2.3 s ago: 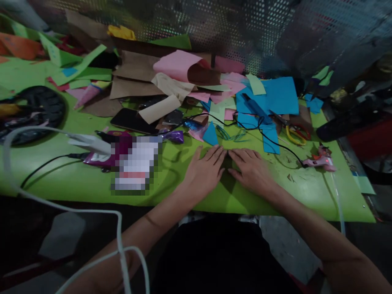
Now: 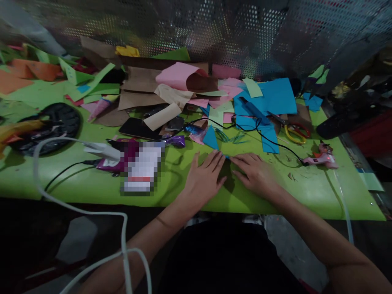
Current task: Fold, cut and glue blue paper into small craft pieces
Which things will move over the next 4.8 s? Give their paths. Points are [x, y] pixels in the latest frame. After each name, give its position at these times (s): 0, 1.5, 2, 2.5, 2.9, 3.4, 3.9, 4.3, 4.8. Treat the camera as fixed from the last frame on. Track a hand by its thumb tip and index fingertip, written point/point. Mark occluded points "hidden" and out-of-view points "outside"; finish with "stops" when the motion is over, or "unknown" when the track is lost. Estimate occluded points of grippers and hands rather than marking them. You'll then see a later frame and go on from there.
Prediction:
left hand: [227, 172]/[227, 155] [219, 166]/[222, 168] [222, 167]/[222, 168] [222, 167]/[223, 168] [222, 166]/[224, 167] [221, 177]/[230, 170] [228, 178]/[235, 166] [230, 171]/[232, 155] [222, 165]/[225, 150]
right hand: [234, 169]/[229, 158] [240, 165]/[233, 159] [239, 170]/[231, 168] [235, 168]/[232, 168] [236, 172]/[233, 170] [234, 167]/[233, 169] [239, 166]/[234, 162] [238, 172]/[230, 159] [237, 170]/[231, 160]

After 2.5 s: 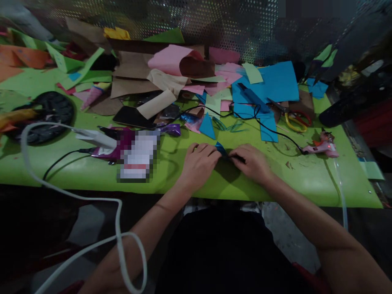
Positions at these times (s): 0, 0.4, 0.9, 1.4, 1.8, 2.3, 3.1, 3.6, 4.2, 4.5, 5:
small blue paper piece: [220, 149] [221, 149] [219, 150] [218, 146] [218, 141] [218, 144] hidden hidden hidden hidden [219, 145]
thin wooden stick: [231, 158] [229, 158] [228, 156] [228, 150] [228, 149] [228, 148] hidden hidden hidden hidden [234, 147]
left hand: [218, 157]/[219, 158] [218, 155]/[220, 156] [216, 166]/[225, 159] [223, 168]/[231, 156] [226, 161]/[228, 144] [218, 154]/[221, 139] [223, 151]/[227, 138] [224, 156]/[225, 139] [225, 156]/[226, 139] [225, 153]/[227, 139] [212, 142]/[216, 136]
right hand: [231, 158]/[228, 158] [232, 161]/[229, 159] [230, 157]/[230, 159] [235, 155]/[230, 151] [234, 161]/[226, 148] [233, 160]/[227, 150] [232, 158]/[228, 143] [230, 159]/[227, 144] [233, 155]/[227, 143] [233, 154]/[227, 143] [232, 152]/[233, 147]

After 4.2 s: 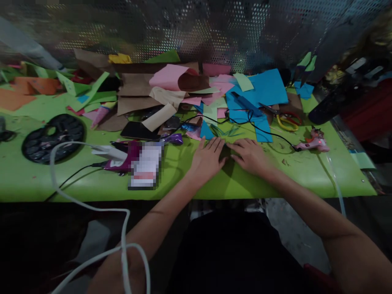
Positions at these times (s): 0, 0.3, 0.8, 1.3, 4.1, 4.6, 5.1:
small blue paper piece: hidden hidden [219, 150] [222, 151] [242, 128] stops
small blue paper piece: [206, 131] [206, 131] [206, 131] [206, 131] [206, 131] [210, 134] [213, 134]
thin wooden stick: hidden hidden [233, 151] [233, 151] [235, 146] [234, 139] [223, 139]
left hand: [225, 159]/[224, 144] [225, 157]/[226, 144] [212, 148]/[215, 142] [219, 155]/[223, 141] [200, 133]/[201, 121] [205, 139]/[210, 137] [206, 137]/[208, 141]
right hand: [233, 158]/[226, 148] [232, 157]/[226, 147] [232, 156]/[232, 151] [236, 156]/[235, 155] [245, 145]/[238, 138] [246, 146]/[240, 143] [225, 147]/[228, 149]

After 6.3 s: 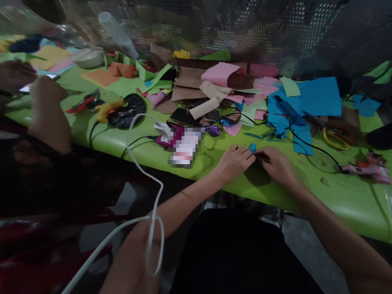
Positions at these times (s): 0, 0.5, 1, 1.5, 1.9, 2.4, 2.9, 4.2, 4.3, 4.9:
thin wooden stick: [258, 154] [260, 155] [261, 158] [260, 158] [259, 160] [260, 162] [259, 162] [258, 162] [257, 162] [260, 162]
left hand: [251, 158]/[250, 159] [248, 158]/[251, 155] [249, 158]/[248, 159] [247, 158]/[249, 160] [247, 159]/[249, 161] [249, 163]/[253, 163] [249, 164]/[252, 164] [246, 167]/[254, 162] [247, 167]/[254, 162] [249, 163]/[252, 163]
right hand: [257, 157]/[253, 157] [258, 159]/[252, 159] [257, 161]/[256, 161] [259, 158]/[257, 159] [259, 162]/[259, 162] [260, 161]/[260, 163] [259, 161]/[259, 164] [259, 164]/[259, 164] stops

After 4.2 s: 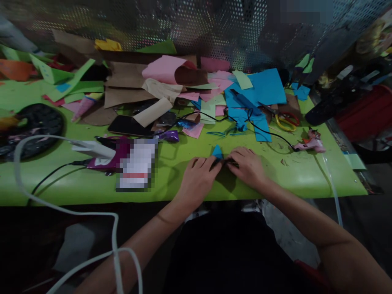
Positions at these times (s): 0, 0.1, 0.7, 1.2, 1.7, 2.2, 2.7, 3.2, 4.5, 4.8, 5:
left hand: [215, 169]/[221, 161] [216, 169]/[221, 162] [217, 164]/[220, 163] [217, 165]/[220, 163] [217, 163]/[220, 162] [217, 162]/[220, 161] [215, 166]/[221, 160] [215, 175]/[223, 163] [207, 154]/[212, 143] [212, 168]/[220, 157] [215, 165]/[220, 154]
right hand: [227, 162]/[227, 162] [228, 162]/[227, 162] [230, 163]/[227, 160] [229, 162]/[228, 162] [230, 160]/[228, 160] [227, 159]/[227, 159] [226, 160]/[227, 161] [225, 162]/[228, 165] [228, 167]/[222, 157] [225, 166]/[222, 155] [225, 165]/[222, 153]

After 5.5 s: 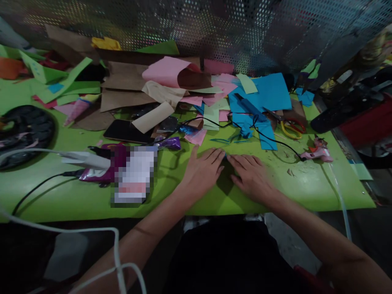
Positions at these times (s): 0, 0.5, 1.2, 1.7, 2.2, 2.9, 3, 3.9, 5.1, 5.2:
small blue paper piece: [226, 155] [227, 154] [228, 152] [230, 153] [229, 149] [229, 153] [229, 152] [229, 157] [224, 146] [221, 136]
left hand: [223, 164]/[227, 153] [222, 166]/[227, 155] [225, 164]/[227, 151] [225, 163]/[227, 149] [225, 160]/[227, 147] [221, 157]/[228, 151] [222, 153]/[226, 152] [223, 173]/[229, 162] [219, 145]/[225, 139] [217, 134]/[222, 128]
right hand: [232, 173]/[227, 158] [232, 169]/[228, 154] [231, 167]/[229, 153] [235, 166]/[233, 151] [232, 167]/[232, 152] [235, 159]/[231, 154] [236, 154]/[232, 153] [236, 160]/[231, 158] [241, 160]/[238, 159] [247, 155]/[242, 154]

